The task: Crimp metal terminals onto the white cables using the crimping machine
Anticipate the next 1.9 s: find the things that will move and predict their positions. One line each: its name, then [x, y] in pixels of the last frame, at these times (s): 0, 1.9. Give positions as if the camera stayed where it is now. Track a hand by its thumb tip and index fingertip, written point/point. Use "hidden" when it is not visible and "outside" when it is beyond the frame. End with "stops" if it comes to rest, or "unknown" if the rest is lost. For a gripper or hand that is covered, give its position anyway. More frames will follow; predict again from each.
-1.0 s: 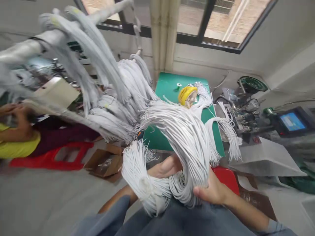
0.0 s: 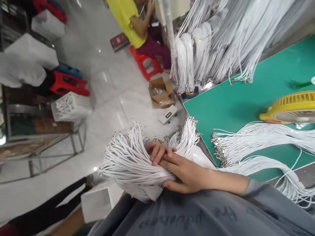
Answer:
thick white cable bundle: [143, 167] [127, 135]
looped white cable bundle: [147, 192] [129, 155]
left hand: [150, 139]/[151, 155] [137, 115]/[137, 131]
right hand: [165, 189]/[153, 163] [166, 108]/[164, 111]

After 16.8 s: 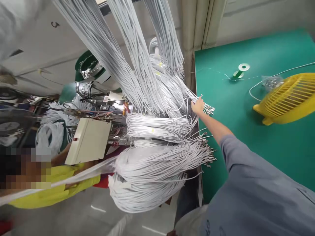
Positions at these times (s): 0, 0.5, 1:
right hand: [193, 102]/[199, 96] [181, 107]/[182, 105] [191, 136]/[195, 140]

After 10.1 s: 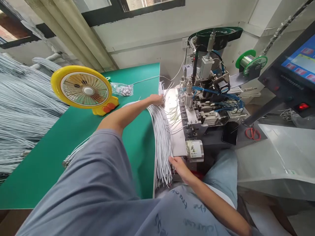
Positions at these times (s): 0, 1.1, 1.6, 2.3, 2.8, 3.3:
single white cable: hidden hidden [183, 138] [202, 134] [196, 130] [194, 134]
left hand: [164, 105]/[163, 95] [168, 137]/[170, 135] [174, 160]/[177, 157] [198, 131]/[204, 131] [193, 131]/[195, 132] [194, 136]/[193, 138]
right hand: [169, 157]/[170, 166] [173, 138]/[174, 142] [187, 143]/[185, 144] [202, 135]/[202, 134] [200, 131]/[196, 129] [196, 134]/[194, 135]

